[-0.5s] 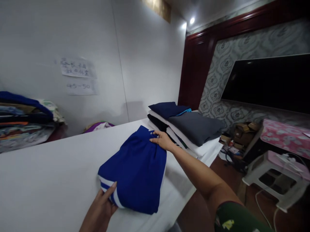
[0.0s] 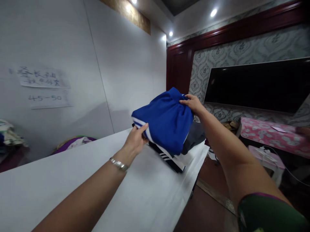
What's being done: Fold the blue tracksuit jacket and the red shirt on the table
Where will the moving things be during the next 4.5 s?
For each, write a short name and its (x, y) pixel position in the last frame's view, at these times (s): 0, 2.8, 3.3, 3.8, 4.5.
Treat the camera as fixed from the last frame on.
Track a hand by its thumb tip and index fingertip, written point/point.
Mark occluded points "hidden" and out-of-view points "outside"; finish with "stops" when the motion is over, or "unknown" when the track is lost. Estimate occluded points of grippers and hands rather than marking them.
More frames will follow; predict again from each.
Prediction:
blue tracksuit jacket with white stripes: (166, 121) hidden hidden hidden (171, 134)
red button-up shirt: hidden hidden hidden outside (62, 225)

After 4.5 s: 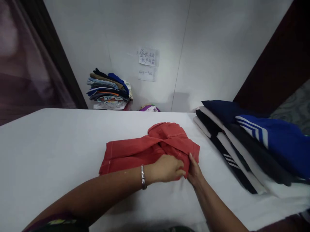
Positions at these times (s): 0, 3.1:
red button-up shirt: (154, 152) (149, 159)
right hand: (189, 152)/(182, 149) (181, 151)/(179, 155)

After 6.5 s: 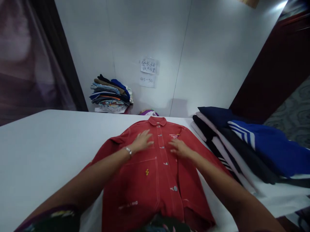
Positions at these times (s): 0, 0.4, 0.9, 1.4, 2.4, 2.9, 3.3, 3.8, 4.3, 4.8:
red button-up shirt: (155, 171) (156, 171) (156, 170) (156, 169) (155, 170) (148, 169) stops
left hand: (153, 141)/(153, 134) (131, 144)/(130, 141) (103, 141)/(103, 141) (96, 146)/(97, 146) (121, 153)/(113, 155) unknown
right hand: (172, 147)/(170, 142) (174, 156)/(173, 152) (175, 157)/(173, 153) (175, 157)/(173, 153) (197, 186)/(197, 174) (194, 188)/(190, 179) (222, 182)/(226, 174) (235, 165)/(236, 167) (206, 125)/(198, 121) (177, 181)/(179, 175)

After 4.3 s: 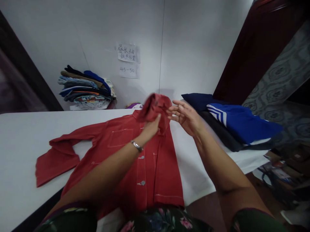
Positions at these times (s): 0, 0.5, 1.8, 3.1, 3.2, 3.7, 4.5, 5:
red button-up shirt: (133, 159) (133, 159) (126, 163) (133, 162) (133, 161) (133, 162) (140, 154) (137, 155)
right hand: (177, 109)/(173, 106) (161, 166)/(164, 160) (153, 149)/(151, 146) (157, 129)/(158, 125) (159, 130)/(159, 126) (155, 125)/(158, 125) (167, 131)/(171, 128) (171, 175)/(174, 159)

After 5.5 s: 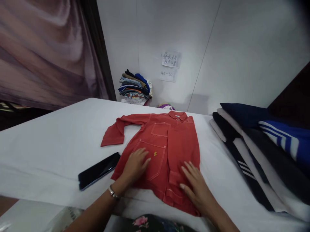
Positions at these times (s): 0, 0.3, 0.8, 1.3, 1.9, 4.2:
left hand: (149, 160)/(149, 154) (136, 155)/(135, 149) (133, 147)/(131, 147) (118, 136)/(114, 135) (109, 134)/(103, 135) (141, 125)/(139, 123)
right hand: (183, 185)/(182, 169) (177, 189)/(177, 172) (175, 193)/(172, 175) (177, 192)/(173, 176) (177, 191)/(174, 174) (171, 92)/(170, 94)

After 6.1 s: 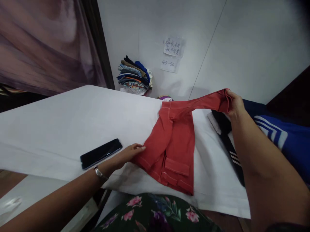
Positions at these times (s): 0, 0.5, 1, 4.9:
red button-up shirt: (170, 143) (170, 143) (173, 144) (138, 140)
left hand: (147, 147)/(146, 148) (141, 166)/(145, 152) (161, 171)/(158, 171) unknown
right hand: (226, 92)/(225, 91) (227, 92)/(228, 92) (230, 93)/(229, 94) (208, 142)/(213, 139)

